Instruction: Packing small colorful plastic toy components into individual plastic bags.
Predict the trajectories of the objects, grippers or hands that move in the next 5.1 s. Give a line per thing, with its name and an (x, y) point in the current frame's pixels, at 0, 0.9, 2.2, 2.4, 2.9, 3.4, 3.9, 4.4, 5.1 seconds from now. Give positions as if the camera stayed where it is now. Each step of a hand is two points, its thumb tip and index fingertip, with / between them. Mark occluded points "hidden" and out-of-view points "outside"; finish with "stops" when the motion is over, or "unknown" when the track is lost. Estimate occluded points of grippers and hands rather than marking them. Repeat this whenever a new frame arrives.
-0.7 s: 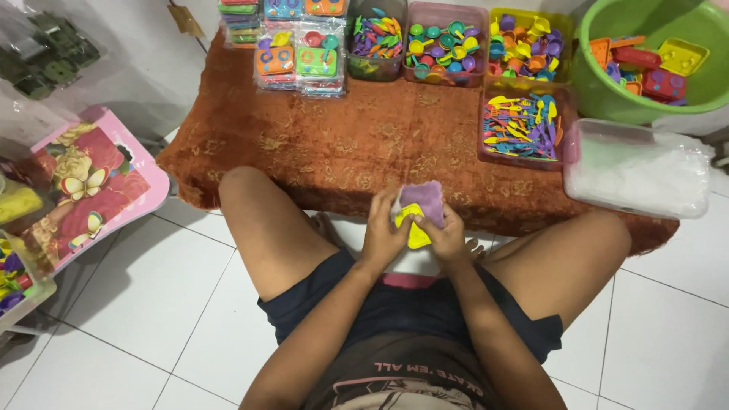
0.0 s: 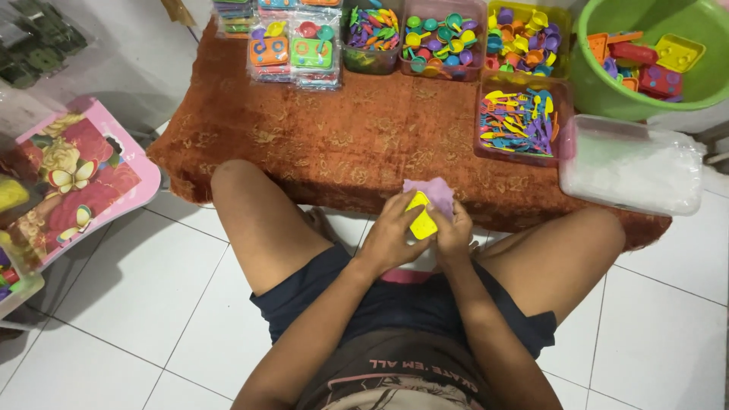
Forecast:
yellow toy stove: (420, 216) (401, 199) (399, 205) (399, 205) (389, 194) (382, 193) (385, 197) (390, 205) (389, 202)
purple and white wiping cloth: (434, 197) (413, 185) (403, 196) (408, 197) (397, 197) (395, 197) (402, 200) (402, 206) (408, 198)
left hand: (429, 239)/(424, 206) (398, 199)/(402, 186) (411, 214)/(397, 193) (418, 217)/(397, 184) (394, 202)/(390, 187) (373, 188)/(390, 181) (368, 188)/(391, 179) (384, 204)/(398, 194) (379, 195)/(396, 182)
right hand: (429, 203)/(434, 203) (412, 206)/(407, 196) (412, 217)/(403, 194) (418, 213)/(406, 192) (409, 216)/(394, 200) (403, 219)/(391, 199) (407, 218)/(392, 200) (406, 215)/(395, 194) (418, 215)/(401, 195)

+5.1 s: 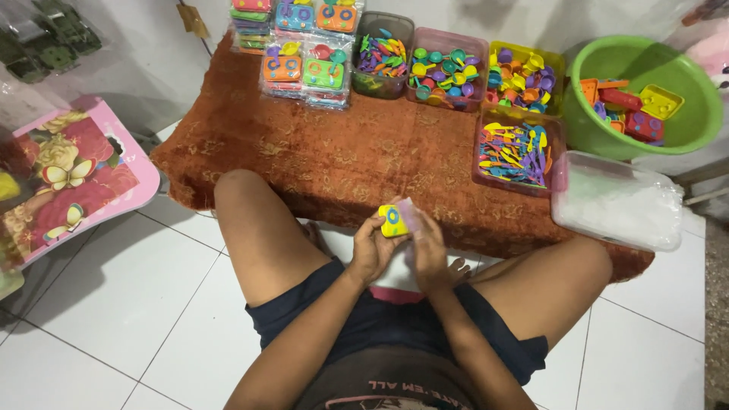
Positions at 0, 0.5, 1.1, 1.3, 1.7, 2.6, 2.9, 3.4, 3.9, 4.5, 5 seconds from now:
yellow toy stove: (393, 221) (375, 218) (388, 228) (389, 234) (390, 230) (391, 237) (393, 232) (381, 236) (380, 218) (392, 241) (391, 237)
purple and white wiping cloth: (410, 218) (396, 217) (404, 219) (401, 221) (403, 235) (396, 241) (401, 242) (396, 227) (407, 243) (405, 233) (403, 244)
left hand: (385, 213)/(400, 202) (355, 206)/(373, 197) (374, 213)/(389, 217) (379, 213)/(394, 219) (374, 208)/(396, 209) (385, 214)/(404, 207) (382, 212)/(398, 208) (372, 211)/(390, 203) (365, 206)/(381, 190) (380, 221)/(389, 229) (381, 223)/(396, 206)
right hand: (420, 235)/(404, 215) (390, 244)/(384, 222) (405, 236)/(401, 213) (401, 237)/(396, 216) (403, 239)/(395, 228) (404, 237)/(390, 225) (408, 235)/(399, 219) (392, 245)/(382, 229) (430, 236)/(426, 223) (414, 232)/(397, 234) (410, 238)/(400, 242)

